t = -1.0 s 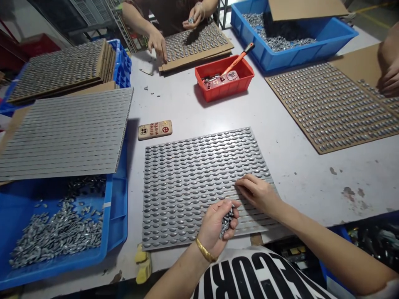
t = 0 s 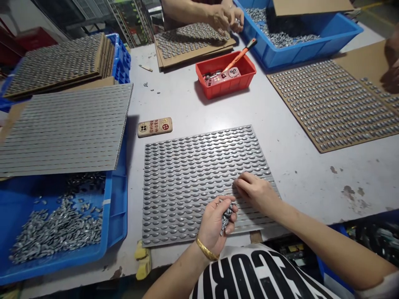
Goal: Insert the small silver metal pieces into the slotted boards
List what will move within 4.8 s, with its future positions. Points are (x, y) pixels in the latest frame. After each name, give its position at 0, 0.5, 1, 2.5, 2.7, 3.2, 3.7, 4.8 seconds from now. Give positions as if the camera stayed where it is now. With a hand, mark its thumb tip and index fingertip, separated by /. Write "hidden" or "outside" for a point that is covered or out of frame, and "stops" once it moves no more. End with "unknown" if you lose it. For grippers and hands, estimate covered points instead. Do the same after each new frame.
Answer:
handful of small silver metal pieces: (227, 217) (228, 213) (234, 214) hidden (228, 199) (242, 214) (246, 208) (248, 212)
left hand: (231, 200)/(232, 200) (235, 196)/(234, 197) (238, 196)/(240, 194) unknown
right hand: (242, 186)/(237, 189) (245, 198)/(240, 199) (254, 186)/(243, 185) (271, 200)/(266, 198) (279, 188)/(272, 187) (260, 182)/(251, 183) (258, 199)/(248, 196) (268, 183)/(257, 182)

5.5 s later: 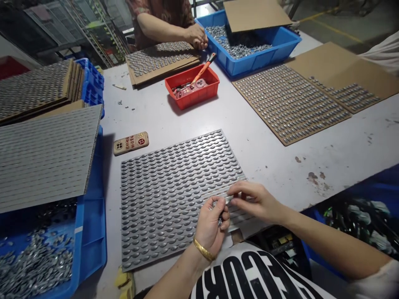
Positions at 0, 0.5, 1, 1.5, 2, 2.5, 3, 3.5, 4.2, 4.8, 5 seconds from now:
handful of small silver metal pieces: (219, 217) (220, 218) (220, 219) (220, 220) (221, 223) (213, 223) (204, 234) (195, 238) (204, 232) stops
right hand: (234, 199)/(229, 197) (245, 199)/(232, 195) (252, 189)/(245, 187) (245, 179)/(241, 179) (245, 178)/(240, 179) (224, 213)/(213, 210) (219, 201)/(212, 201) (212, 201)/(203, 201) (215, 214)/(209, 215) (220, 198)/(211, 197) (219, 199)/(211, 198)

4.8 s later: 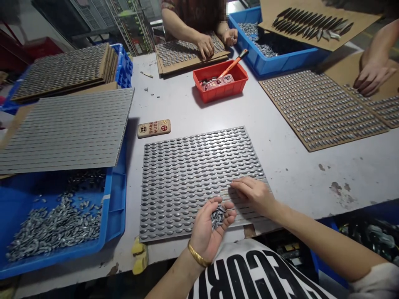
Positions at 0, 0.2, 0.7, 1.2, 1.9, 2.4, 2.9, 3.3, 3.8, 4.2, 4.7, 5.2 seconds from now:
handful of small silver metal pieces: (218, 216) (221, 216) (221, 214) (225, 210) (231, 207) (233, 211) (232, 212) (231, 208) (236, 208) (238, 210) (237, 208) (234, 209)
left hand: (218, 203)/(220, 200) (222, 203)/(223, 205) (222, 202)/(226, 198) (232, 199)/(232, 198) (241, 198)/(238, 203) (234, 199)/(235, 198) (234, 197)/(236, 197) (238, 197)/(238, 199) stops
right hand: (239, 188)/(230, 187) (237, 189)/(229, 188) (239, 191)/(229, 187) (242, 203)/(233, 199) (253, 208)/(246, 209) (245, 185)/(241, 185) (243, 183)/(239, 185) (248, 199)/(242, 200) (256, 191)/(255, 193) (252, 183)/(250, 184) (251, 181)/(247, 181) (251, 182)/(246, 184)

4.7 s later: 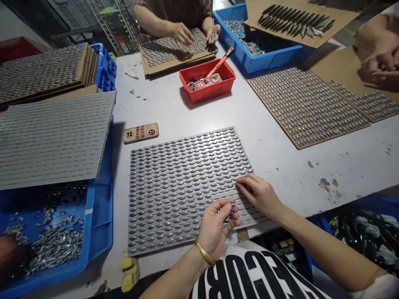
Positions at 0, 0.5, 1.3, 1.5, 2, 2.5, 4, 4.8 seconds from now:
handful of small silver metal pieces: (228, 215) (225, 217) (227, 211) (233, 210) (239, 215) (235, 217) (231, 209) (240, 212)
left hand: (232, 204)/(233, 203) (231, 205)/(231, 203) (237, 202)/(233, 201) (243, 202)/(241, 200) (242, 203)/(239, 201) (242, 202)/(241, 203) (243, 200)/(238, 199) (240, 198)/(239, 199)
right hand: (242, 185)/(238, 185) (242, 186)/(237, 188) (246, 205)/(240, 202) (250, 205)/(241, 200) (255, 187)/(248, 184) (256, 186)/(248, 185) (256, 199)/(250, 194) (261, 183)/(255, 184)

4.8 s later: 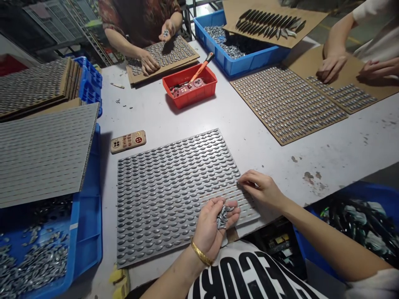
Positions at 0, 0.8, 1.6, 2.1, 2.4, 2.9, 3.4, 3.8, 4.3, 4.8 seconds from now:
handful of small silver metal pieces: (224, 214) (214, 221) (185, 239) (186, 234) (195, 234) (198, 236) (199, 237) (202, 232) (200, 229) (206, 231)
left hand: (224, 200)/(224, 201) (222, 208)/(220, 206) (182, 223)/(185, 218) (195, 221)/(195, 219) (200, 219)/(203, 218) (203, 224)/(203, 219) (200, 220)/(202, 216) (200, 216)/(206, 209) (201, 216)/(205, 211) (209, 217)/(213, 211)
right hand: (245, 183)/(240, 184) (245, 191)/(239, 190) (212, 204)/(201, 205) (206, 215)/(200, 212) (209, 222)/(200, 217) (217, 201)/(210, 202) (213, 212)/(204, 208) (216, 217)/(211, 215) (225, 197)/(219, 197) (223, 195)/(219, 197)

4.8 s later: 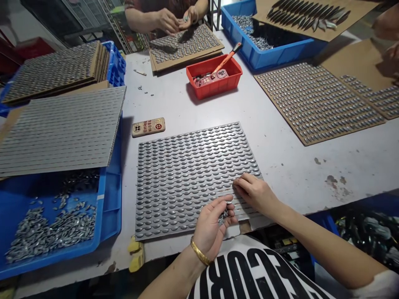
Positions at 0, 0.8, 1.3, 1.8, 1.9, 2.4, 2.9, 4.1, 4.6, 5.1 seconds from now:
handful of small silver metal pieces: (223, 215) (228, 209) (234, 212) (231, 211) (230, 210) (229, 209) (235, 204) (243, 209) (241, 206) (238, 206)
left hand: (228, 202)/(231, 198) (238, 199)/(239, 198) (240, 200)/(241, 198) (242, 201)/(239, 197) (241, 201)/(238, 197) (240, 201)/(235, 198) (245, 196)/(242, 196) (243, 195)/(247, 194) (255, 198)/(251, 198) (237, 192)/(242, 193)
right hand: (240, 185)/(235, 188) (253, 204)/(242, 203) (249, 184)/(243, 185) (248, 183)/(244, 186) (248, 183)/(244, 186) (248, 183)/(246, 187) (254, 201)/(247, 195) (259, 183)/(250, 183) (264, 200)/(257, 198) (272, 184)/(262, 182)

